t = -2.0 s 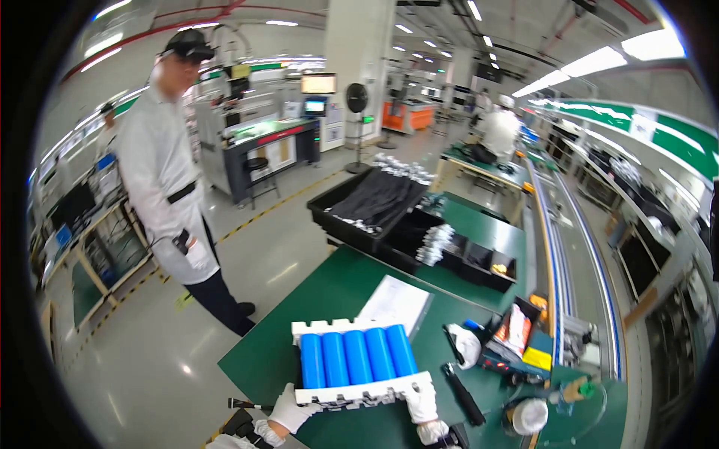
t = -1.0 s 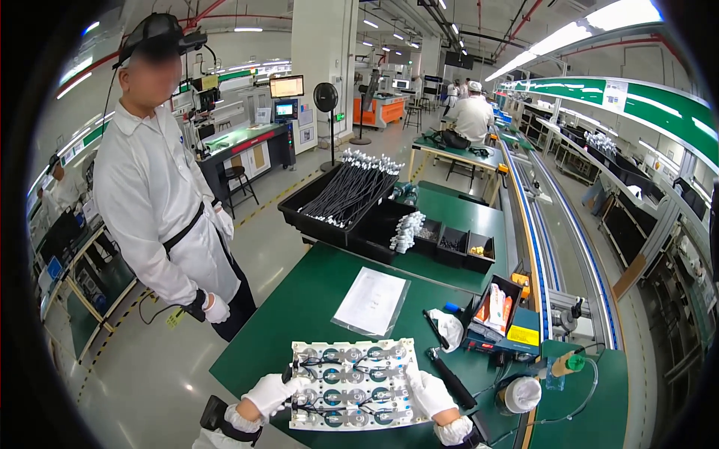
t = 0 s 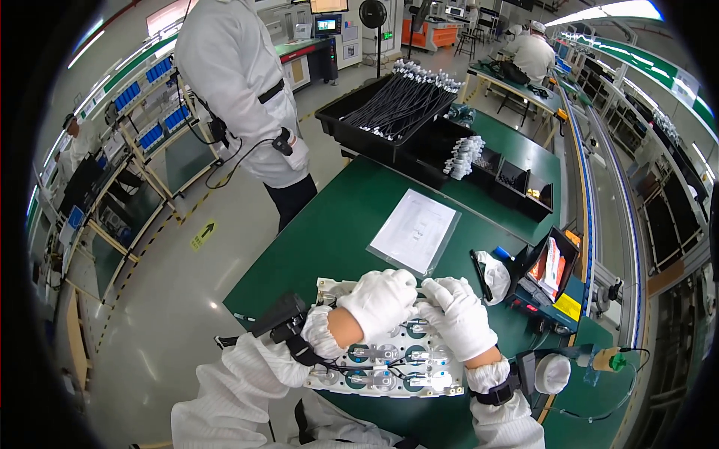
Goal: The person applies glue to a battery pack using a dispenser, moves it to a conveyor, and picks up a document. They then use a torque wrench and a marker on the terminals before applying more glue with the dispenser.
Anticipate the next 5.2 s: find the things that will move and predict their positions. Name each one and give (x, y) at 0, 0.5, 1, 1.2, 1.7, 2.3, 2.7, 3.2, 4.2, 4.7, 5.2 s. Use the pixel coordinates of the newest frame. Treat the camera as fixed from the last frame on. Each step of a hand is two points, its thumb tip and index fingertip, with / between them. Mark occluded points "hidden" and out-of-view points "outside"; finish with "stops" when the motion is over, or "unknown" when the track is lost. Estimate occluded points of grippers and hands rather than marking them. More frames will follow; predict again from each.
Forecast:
left hand: (412, 311)/(401, 304) (407, 294)/(402, 290) (382, 308)/(386, 307) (386, 314)/(392, 310) (394, 311)/(399, 295) (433, 309)/(415, 249) (417, 209)/(361, 143) (438, 360)/(418, 316) (436, 344)/(405, 323) (381, 312)/(374, 296) (388, 311)/(381, 306)
right hand: (425, 308)/(428, 287) (424, 300)/(425, 289) (414, 305)/(405, 298) (416, 307)/(405, 305) (414, 296)/(419, 287) (340, 392)/(339, 387) (502, 411)/(513, 376) (431, 370)/(441, 359) (434, 366)/(438, 361) (420, 331)/(428, 322) (400, 318)/(408, 313)

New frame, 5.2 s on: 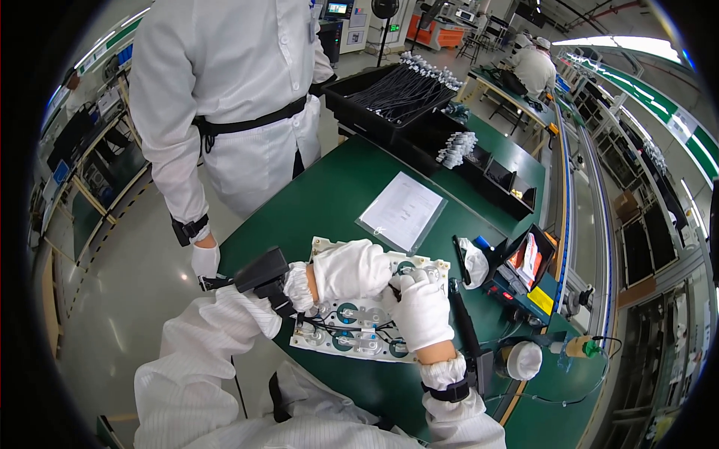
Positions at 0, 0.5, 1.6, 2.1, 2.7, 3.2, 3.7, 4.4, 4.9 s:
left hand: (376, 283)/(370, 277) (381, 282)/(374, 279) (373, 400)/(387, 389) (386, 336)/(426, 343) (359, 343)/(379, 340) (391, 330)/(387, 322) (396, 319)/(398, 311) (397, 325)/(395, 315) (388, 268)/(379, 238)
right hand: (387, 290)/(395, 286) (391, 289)/(399, 290) (651, 310)/(632, 289) (506, 229)/(493, 215) (449, 276)/(446, 260) (409, 332)/(416, 318) (405, 333)/(416, 331) (410, 326)/(419, 312) (347, 349)/(360, 337)

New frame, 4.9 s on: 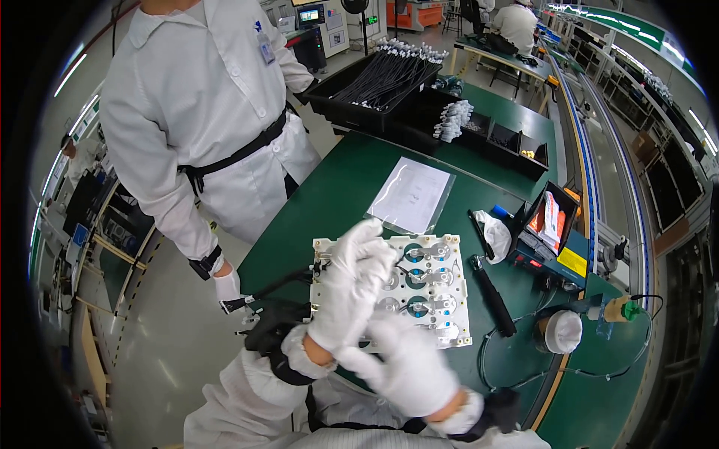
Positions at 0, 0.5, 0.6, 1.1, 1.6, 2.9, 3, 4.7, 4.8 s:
left hand: (384, 255)/(373, 226) (383, 325)/(386, 310) (384, 322)/(388, 311) (392, 332)/(397, 319) (397, 340)/(405, 312) (428, 349)/(417, 327) (428, 348)/(419, 327) (363, 239)/(350, 221) (351, 224)/(340, 211)
right hand: (356, 346)/(368, 332) (418, 309)/(413, 300) (411, 308)/(408, 300) (413, 321)/(409, 319) (430, 315)/(440, 273) (450, 304)/(459, 279) (450, 305)/(458, 279) (614, 324)/(617, 317) (624, 319)/(628, 316)

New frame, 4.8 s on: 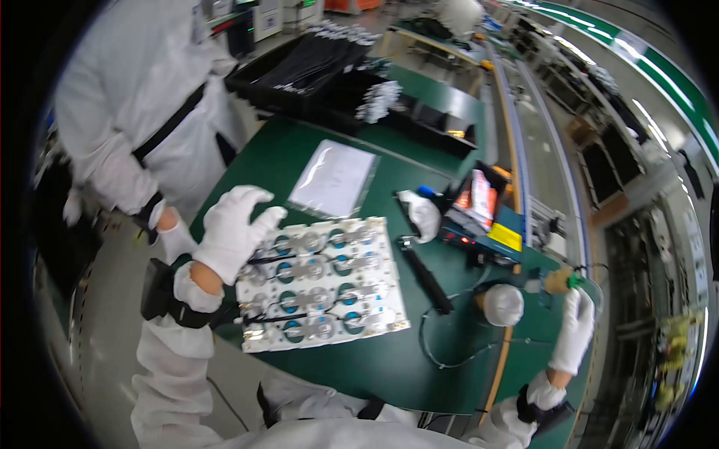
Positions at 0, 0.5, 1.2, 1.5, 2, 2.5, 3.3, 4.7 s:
glue dispenser syringe with green cap: (557, 282) (587, 298) (387, 286) (380, 286) (371, 293) (438, 284) (424, 283) (391, 357)
left hand: (278, 213)/(265, 200) (303, 220)/(284, 239) (309, 221)/(285, 246) (311, 219)/(286, 244) (309, 220)/(285, 245) (304, 221)/(281, 243) (299, 217)/(278, 236) (302, 215)/(278, 235)
right hand: (571, 293)/(574, 290) (575, 287)/(584, 272) (369, 289)/(385, 278) (363, 290)/(375, 279) (363, 295)/(360, 282) (413, 274)/(439, 263) (403, 276)/(417, 264) (349, 355)/(379, 344)

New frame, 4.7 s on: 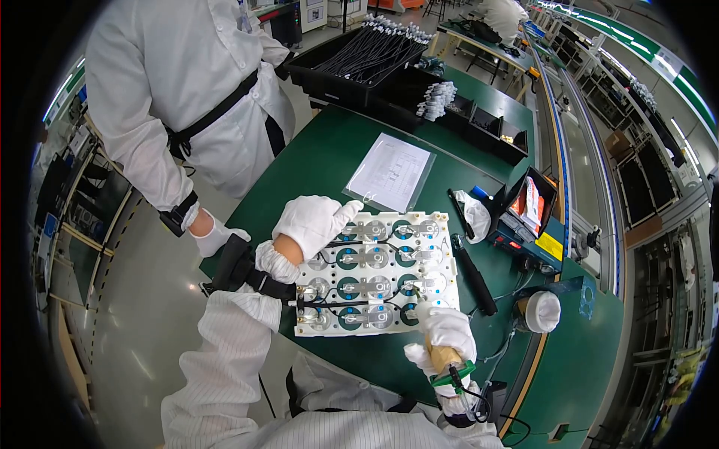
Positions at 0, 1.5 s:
glue dispenser syringe with green cap: (443, 350) (483, 324)
right hand: (398, 347)/(432, 337) (486, 313)/(485, 304)

